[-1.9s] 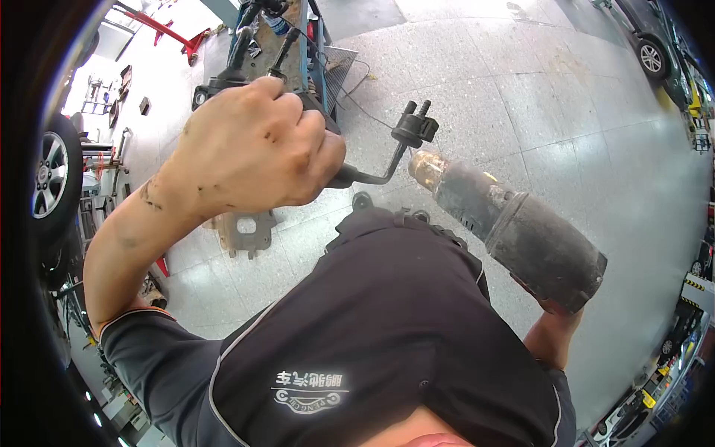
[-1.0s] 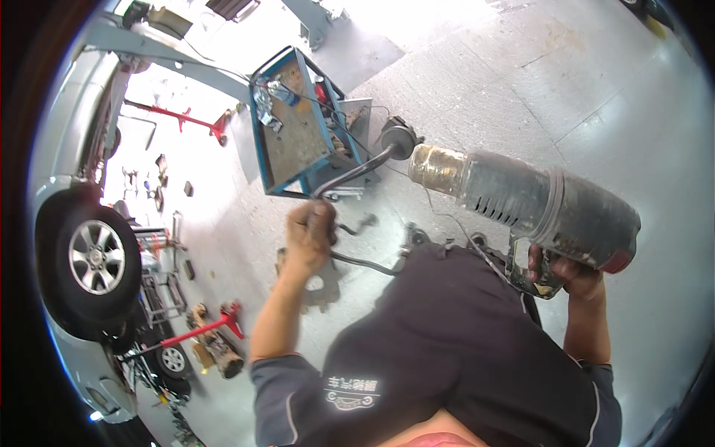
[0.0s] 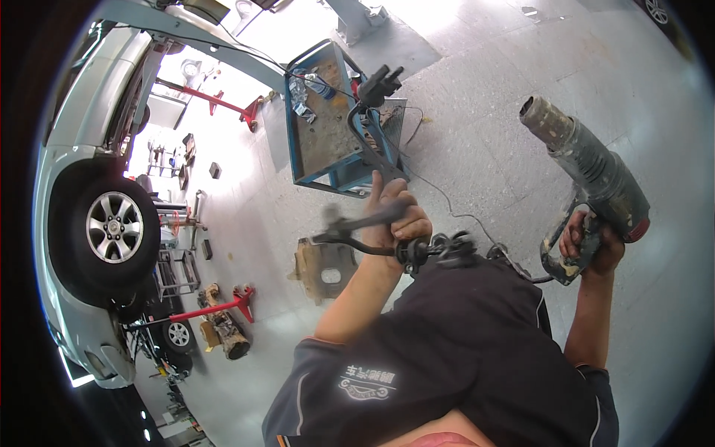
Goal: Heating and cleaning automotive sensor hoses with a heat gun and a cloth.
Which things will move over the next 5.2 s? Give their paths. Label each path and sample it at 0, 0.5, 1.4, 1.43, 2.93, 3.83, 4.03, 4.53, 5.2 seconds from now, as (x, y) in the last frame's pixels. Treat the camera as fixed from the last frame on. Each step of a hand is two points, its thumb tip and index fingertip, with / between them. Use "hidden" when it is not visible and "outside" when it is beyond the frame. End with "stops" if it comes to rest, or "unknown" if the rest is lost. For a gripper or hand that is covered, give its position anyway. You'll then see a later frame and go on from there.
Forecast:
black hose assembly with valve: (391, 201) (431, 206) (439, 233) (441, 236) (420, 270) (319, 279) (298, 280) (304, 250) (307, 231)
gray heat gun: (595, 179) (537, 171) (551, 170) (557, 173) (573, 214) (331, 135) stops
left hand: (372, 173)/(382, 203) (426, 191)/(414, 231) (440, 212)/(415, 260) (440, 214)/(414, 262) (418, 250)/(395, 291) (292, 265)/(309, 265) (282, 280)/(298, 277) (287, 257)/(307, 252) (287, 244)/(313, 230)
right hand: (608, 226)/(579, 222) (552, 208)/(532, 202) (572, 211)/(550, 198) (578, 213)/(555, 198) (620, 251)/(600, 238) (350, 135)/(350, 144) (350, 137)/(350, 144) (357, 105)/(372, 111) (307, 96)/(312, 94)

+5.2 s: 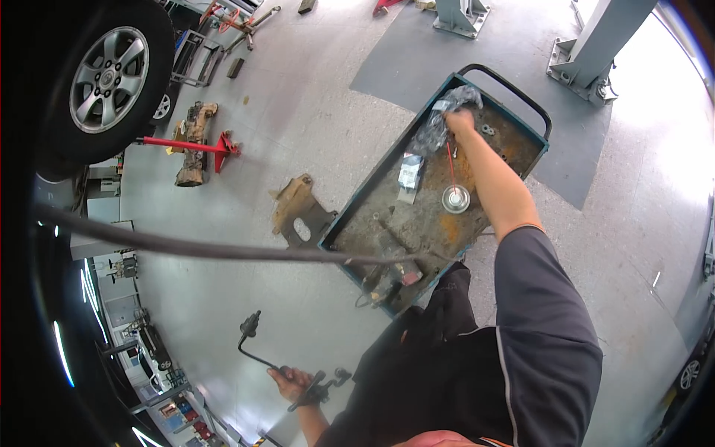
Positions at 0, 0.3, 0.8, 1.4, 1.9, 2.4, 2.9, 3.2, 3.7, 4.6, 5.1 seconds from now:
black hose assembly with valve: (283, 372) (271, 380) (314, 381) (316, 404) (311, 420) (358, 437) outside outside outside outside outside
clear plastic bag: (445, 117) (523, 147) (278, 411) (303, 414) (318, 446) outside outside outside outside outside outside
left hand: (262, 373)/(288, 378) (276, 382)/(281, 379) (313, 386)/(317, 381) (322, 392)/(319, 382) (312, 418)/(298, 414) (354, 436)/(339, 431) outside outside outside outside outside
right hand: (441, 114)/(449, 114) (559, 153)/(562, 138) (300, 387)/(298, 376) (312, 415)/(289, 406) (324, 432)/(288, 415) outside/(356, 431) outside outside outside outside/(377, 439) outside/(372, 440)

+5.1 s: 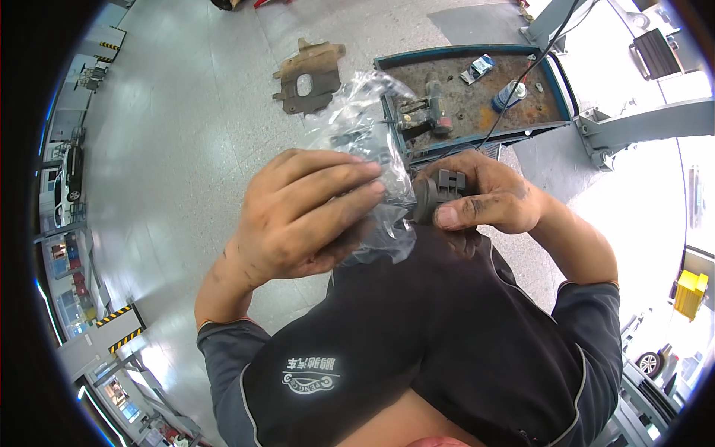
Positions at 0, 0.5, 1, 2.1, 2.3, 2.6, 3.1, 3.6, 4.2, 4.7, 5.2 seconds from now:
black hose assembly with valve: (430, 193) (426, 202) (423, 246) (421, 298) (426, 301) (423, 303) (415, 296) (395, 275) (429, 185) (515, 193) (515, 262)
clear plastic bag: (366, 156) (390, 192) (402, 261) (349, 206) (347, 209) (341, 208) (340, 211) (369, 183) (201, 162) (389, 136) (470, 82)
left hand: (347, 208)/(375, 180) (385, 240)/(377, 197) (387, 267)/(364, 242) (366, 300)/(340, 284) (373, 314)/(341, 289) (352, 299)/(340, 289) (361, 306)/(341, 287) (355, 280)/(348, 266) (153, 181)/(151, 174) (373, 100)/(368, 115) (433, 98)/(430, 99)
right hand: (442, 223)/(415, 201) (437, 233)/(412, 209) (422, 291)/(425, 271) (441, 307)/(443, 271) (440, 342)/(441, 324) (437, 305)/(436, 264) (430, 297)/(434, 254) (429, 257)/(420, 236) (444, 214)/(445, 183) (508, 207)/(522, 201) (503, 273)/(508, 278)

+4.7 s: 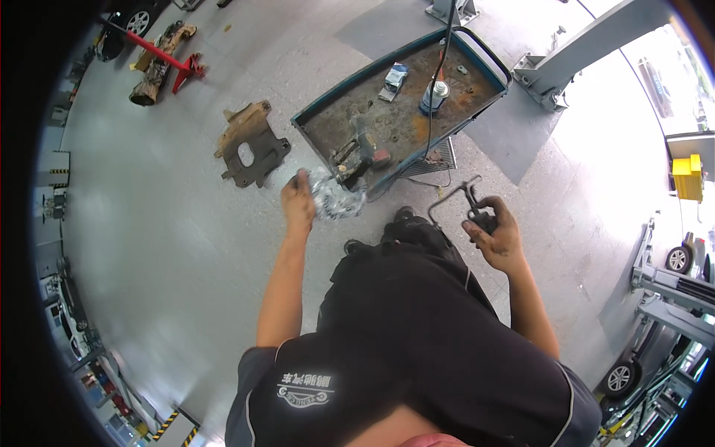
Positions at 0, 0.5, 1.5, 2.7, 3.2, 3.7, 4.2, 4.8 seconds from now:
black hose assembly with valve: (469, 207) (498, 259) (366, 368) (573, 432) (577, 438) outside outside outside
clear plastic bag: (333, 196) (391, 99) hidden hidden hidden hidden hidden hidden
left hand: (302, 170)/(307, 182) (361, 134)/(360, 133) (442, 240)/(439, 235) (574, 434)/(576, 429) (581, 440)/(581, 432) outside outside outside
right hand: (466, 224)/(479, 209) (489, 275)/(497, 276) (361, 362)/(355, 360) (568, 435)/(566, 434) (572, 440)/(573, 443) outside outside outside

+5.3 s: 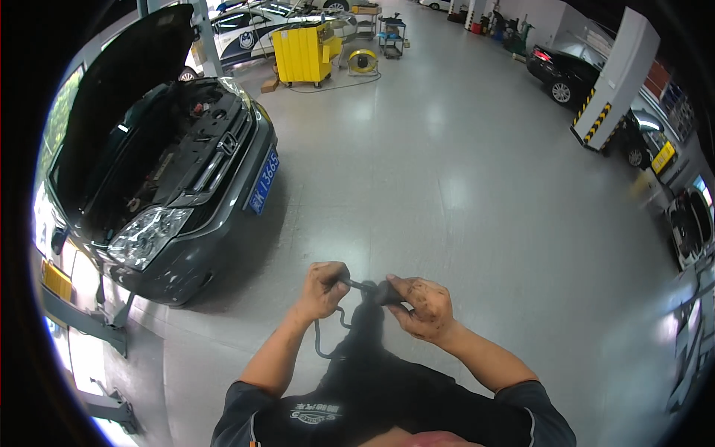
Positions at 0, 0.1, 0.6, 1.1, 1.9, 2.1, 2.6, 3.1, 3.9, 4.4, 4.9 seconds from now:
black hose assembly with valve: (357, 286) (365, 244) (410, 121) (406, 71) (407, 46) (403, 37) (402, 29) (416, 31) (418, 45) (414, 41) (410, 26)
white cloth: hidden hidden hidden hidden hidden hidden (386, 20) (386, 20) (382, 25) (387, 15) (416, 20)
left hand: (354, 285)/(339, 284) (361, 243)/(346, 243) (408, 125)/(403, 123) (402, 77)/(398, 73) (405, 47)/(403, 47) (401, 38)/(399, 38) (401, 30)/(398, 30) (398, 23)/(400, 22) (383, 29)/(385, 29) (384, 11)/(384, 12) (413, 19)/(415, 23)
right hand: (386, 318)/(386, 290) (395, 262)/(394, 232) (425, 134)/(426, 118) (427, 67)/(415, 69) (412, 48)/(410, 50) (410, 39)/(410, 37) (407, 27)/(404, 30) (417, 32)/(420, 32) (417, 43)/(418, 44) (412, 39)/(412, 40) (408, 25)/(409, 27)

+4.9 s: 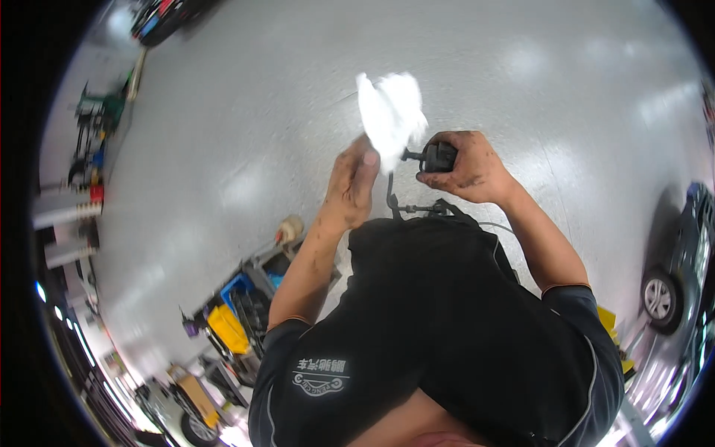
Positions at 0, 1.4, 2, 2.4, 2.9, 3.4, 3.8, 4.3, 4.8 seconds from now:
black hose assembly with valve: (413, 159) (607, 54) (654, 47) hidden hidden hidden hidden hidden (679, 117)
white cloth: (391, 115) (601, 25) (638, 18) hidden hidden hidden hidden hidden hidden
left hand: (372, 148)/(380, 133) (593, 48)/(593, 42) (642, 41)/(640, 34) unknown
right hand: (427, 174)/(438, 158) (608, 51)/(607, 61) (656, 44)/(652, 44) unknown

